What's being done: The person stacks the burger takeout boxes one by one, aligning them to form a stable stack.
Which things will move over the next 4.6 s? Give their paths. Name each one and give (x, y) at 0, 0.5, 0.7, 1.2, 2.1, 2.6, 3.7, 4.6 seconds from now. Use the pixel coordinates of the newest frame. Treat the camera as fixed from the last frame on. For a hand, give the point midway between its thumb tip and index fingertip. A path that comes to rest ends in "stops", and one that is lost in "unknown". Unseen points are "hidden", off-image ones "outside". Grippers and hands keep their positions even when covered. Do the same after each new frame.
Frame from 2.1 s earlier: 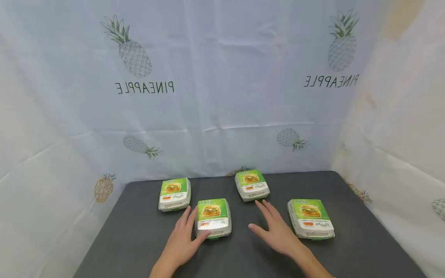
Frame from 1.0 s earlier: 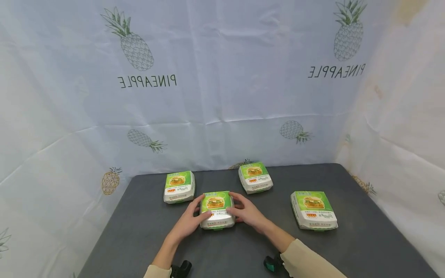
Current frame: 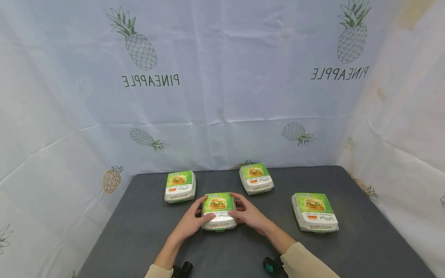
green and white burger box: (219, 212) (234, 216) (239, 218) (246, 226) (249, 229) (249, 230) stops
left hand: (210, 207) (225, 211) (231, 213) (237, 221) (239, 226) stops
right hand: (229, 204) (244, 209) (250, 211) (257, 218) (261, 222) (266, 224) (328, 208) (325, 209)

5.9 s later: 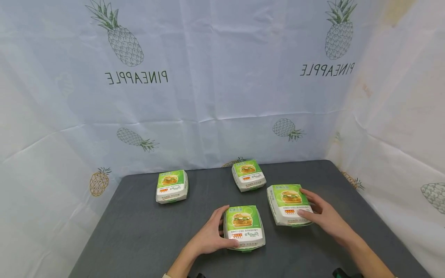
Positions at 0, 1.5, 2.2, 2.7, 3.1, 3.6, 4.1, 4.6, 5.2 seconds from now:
green and white burger box: (290, 205) (264, 212) (251, 213) (246, 214) (244, 215) stops
left hand: (233, 224) (234, 224) (232, 222) (229, 213) stops
right hand: (302, 201) (274, 207) (268, 210) (262, 212) (261, 214) (259, 214) (258, 214) (265, 206) (267, 183)

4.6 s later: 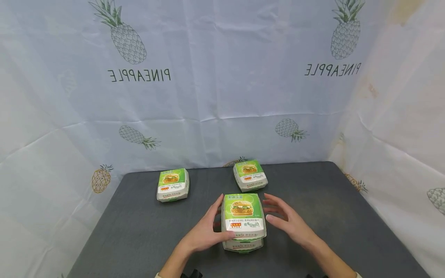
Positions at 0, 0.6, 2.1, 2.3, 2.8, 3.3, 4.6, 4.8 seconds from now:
green and white burger box: (250, 175) (250, 175) (249, 176) (250, 176) (253, 177) (256, 174) (261, 182) (261, 187)
right hand: (267, 207) (269, 184) (257, 173) (258, 173) (261, 174) (266, 171) (276, 181) (276, 185)

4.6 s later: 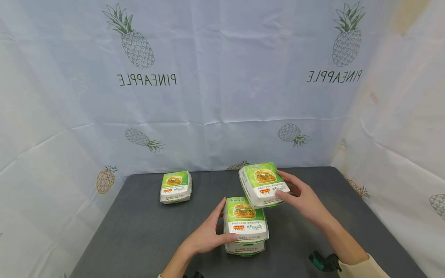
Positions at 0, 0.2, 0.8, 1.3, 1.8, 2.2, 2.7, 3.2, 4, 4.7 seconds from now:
green and white burger box: (264, 185) (263, 190) (259, 202) (253, 204) (248, 205) stops
left hand: (230, 215) (230, 216) (230, 216) (230, 216) (226, 210) (228, 208) (227, 207) (226, 208) (206, 199) (177, 185)
right hand: (278, 183) (278, 188) (274, 200) (270, 204) (269, 206) stops

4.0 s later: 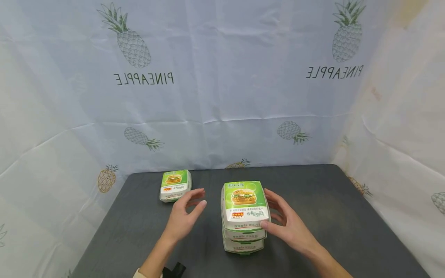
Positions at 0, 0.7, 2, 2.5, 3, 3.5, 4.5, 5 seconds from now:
green and white burger box: (175, 185) (175, 185) (176, 185) (177, 185) (182, 179) (188, 172) (209, 167) (224, 174)
left hand: (203, 198) (176, 184) (165, 188) (167, 186) (171, 181) (177, 174) (195, 171) (211, 177)
right hand: (264, 206) (265, 207) (263, 207) (263, 207) (264, 206) (263, 206) (265, 201) (262, 191)

